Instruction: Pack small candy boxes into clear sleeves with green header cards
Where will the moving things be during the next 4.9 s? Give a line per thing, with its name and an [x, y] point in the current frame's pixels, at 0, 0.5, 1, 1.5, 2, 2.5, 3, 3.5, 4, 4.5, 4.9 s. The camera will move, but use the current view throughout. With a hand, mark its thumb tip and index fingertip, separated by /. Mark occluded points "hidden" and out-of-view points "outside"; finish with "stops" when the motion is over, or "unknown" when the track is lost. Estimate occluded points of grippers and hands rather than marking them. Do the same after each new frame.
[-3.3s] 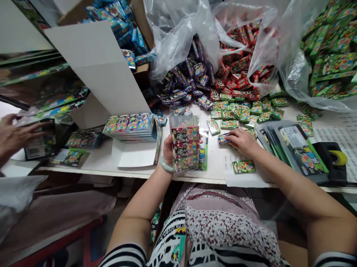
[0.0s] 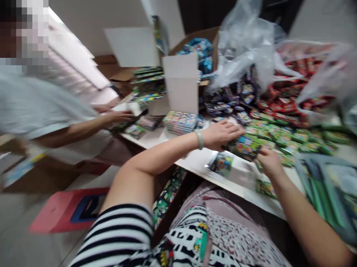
clear sleeve with green header card: [243, 145] [226, 131] [221, 141] [225, 145] [229, 150] [231, 155] [232, 153] [222, 156] [220, 154] [230, 151] [232, 152]
purple candy boxes: hidden hidden hidden [259, 143] [261, 159] [249, 159] hidden hidden hidden hidden hidden
blue candy boxes: [204, 122] [204, 122] [204, 122] [204, 122] [204, 122] [204, 122] [204, 122] [202, 120] [225, 124] [261, 157] [264, 147]
left hand: [222, 147]/[243, 131] [222, 149]/[226, 124] [220, 153]/[221, 132] [223, 156]/[225, 136] [224, 161]/[230, 141] [225, 165]/[233, 145] [226, 165]/[233, 144] [216, 166]/[223, 146] [213, 163]/[220, 143] [226, 163]/[232, 141] [226, 164]/[232, 142]

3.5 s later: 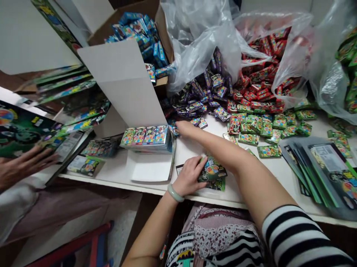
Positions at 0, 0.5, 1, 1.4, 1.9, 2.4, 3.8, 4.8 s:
clear sleeve with green header card: [211, 170] [208, 168] [218, 162] [220, 162] [225, 163] [231, 176] [223, 179] [227, 186]
blue candy boxes: [175, 129] [203, 129] [251, 157] [257, 152] [243, 161] [235, 158] [225, 161] [228, 169]
left hand: [207, 182]/[208, 157] [203, 179]/[204, 156] [217, 177]/[217, 150] [217, 179]/[218, 151] [221, 178]/[221, 153] [225, 169]/[216, 153] [217, 174]/[212, 158] [222, 167]/[218, 164]
right hand: [173, 131]/[176, 130] [207, 131]/[204, 124] [250, 162]/[249, 142] [253, 164]/[255, 143] [239, 178]/[238, 152] [244, 164]/[238, 159] [236, 166]/[237, 160] [232, 170]/[236, 168]

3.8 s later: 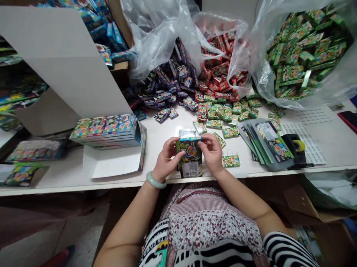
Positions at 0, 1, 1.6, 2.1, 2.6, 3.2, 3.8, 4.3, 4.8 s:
left hand: [185, 153]/[180, 139] [186, 142]/[183, 141] [186, 143]/[182, 146] [184, 149]/[184, 144] [184, 148]/[181, 143] [185, 149]/[182, 143] [186, 150]/[185, 145] [187, 148]/[186, 147] [188, 146]/[186, 144]
right hand: [200, 142]/[202, 138] [196, 144]/[199, 143] [195, 143]/[198, 146] [204, 145]/[199, 143] [237, 150]/[234, 150] [242, 152]/[241, 152] [240, 144]/[241, 145] [190, 143]/[191, 142] [191, 139]/[191, 139]

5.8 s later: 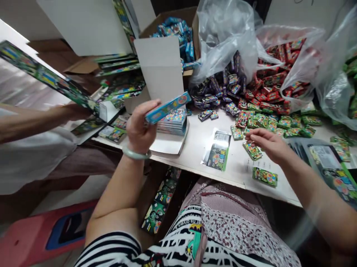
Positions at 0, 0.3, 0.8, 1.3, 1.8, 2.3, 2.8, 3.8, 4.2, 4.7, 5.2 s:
clear sleeve with green header card: [218, 151] [218, 151] [219, 150] [224, 135] [231, 136] [233, 147] [232, 169] [233, 174] [233, 176] [237, 176] [241, 173]
left hand: [160, 119]/[157, 108] [165, 123]/[170, 113] [217, 161]/[211, 143] [209, 139]/[212, 136] [218, 139]/[220, 137] [226, 140]/[227, 138] [225, 163]/[220, 141] [230, 155]/[225, 156] [225, 165]/[227, 160] [227, 165]/[230, 160] [226, 158]/[226, 156]
right hand: [248, 136]/[247, 136] [229, 157]/[228, 158] [215, 143]/[217, 131] [221, 132]/[220, 131] [235, 131]/[231, 133] [236, 151]/[240, 154] [238, 163]/[242, 147] [239, 156]/[240, 158] [241, 166]/[242, 167] [249, 166]/[246, 162] [271, 164]/[268, 161]

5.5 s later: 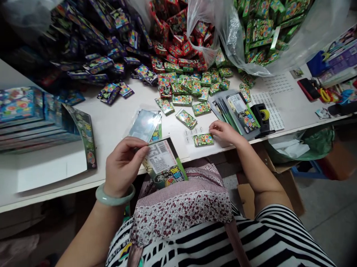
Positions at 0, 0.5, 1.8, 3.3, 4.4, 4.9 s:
clear sleeve with green header card: [165, 162] [163, 167] [133, 138] [144, 130] [146, 135] [149, 137]
green candy boxes: [201, 109] [201, 109] [199, 110] [175, 117] [172, 128] [174, 134]
left hand: [149, 149]/[146, 147] [152, 149]/[150, 152] [103, 138]/[94, 132] [148, 144]/[140, 117] [150, 150]/[141, 120] [150, 153]/[142, 124]
right hand: [210, 131]/[210, 131] [153, 143]/[160, 142] [202, 112]/[199, 102] [173, 131]/[167, 110] [175, 140]/[162, 118] [179, 144]/[162, 130]

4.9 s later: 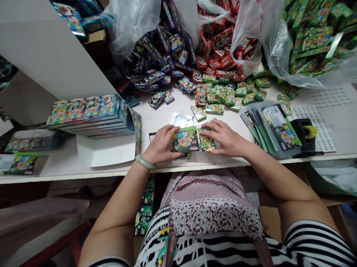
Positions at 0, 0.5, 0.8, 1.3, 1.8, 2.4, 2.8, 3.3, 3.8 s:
clear sleeve with green header card: [183, 139] [183, 139] [185, 140] [185, 137] [175, 135] [176, 135] [182, 134] stops
red candy boxes: [201, 95] [201, 95] [201, 95] [201, 95] [199, 96] [214, 114] [217, 119] [207, 123] [202, 132]
left hand: [182, 153]/[180, 127] [183, 153]/[181, 127] [186, 155]/[183, 128] [186, 152]/[179, 126] [179, 147]/[169, 123] [179, 148]/[171, 124] [185, 149]/[178, 124] stops
right hand: [209, 150]/[197, 135] [209, 149]/[197, 133] [207, 148]/[196, 129] [204, 137]/[200, 125] [198, 108]/[198, 85] [215, 104]/[214, 105] [215, 126]/[216, 108] [209, 135]/[201, 115] [206, 143]/[195, 124]

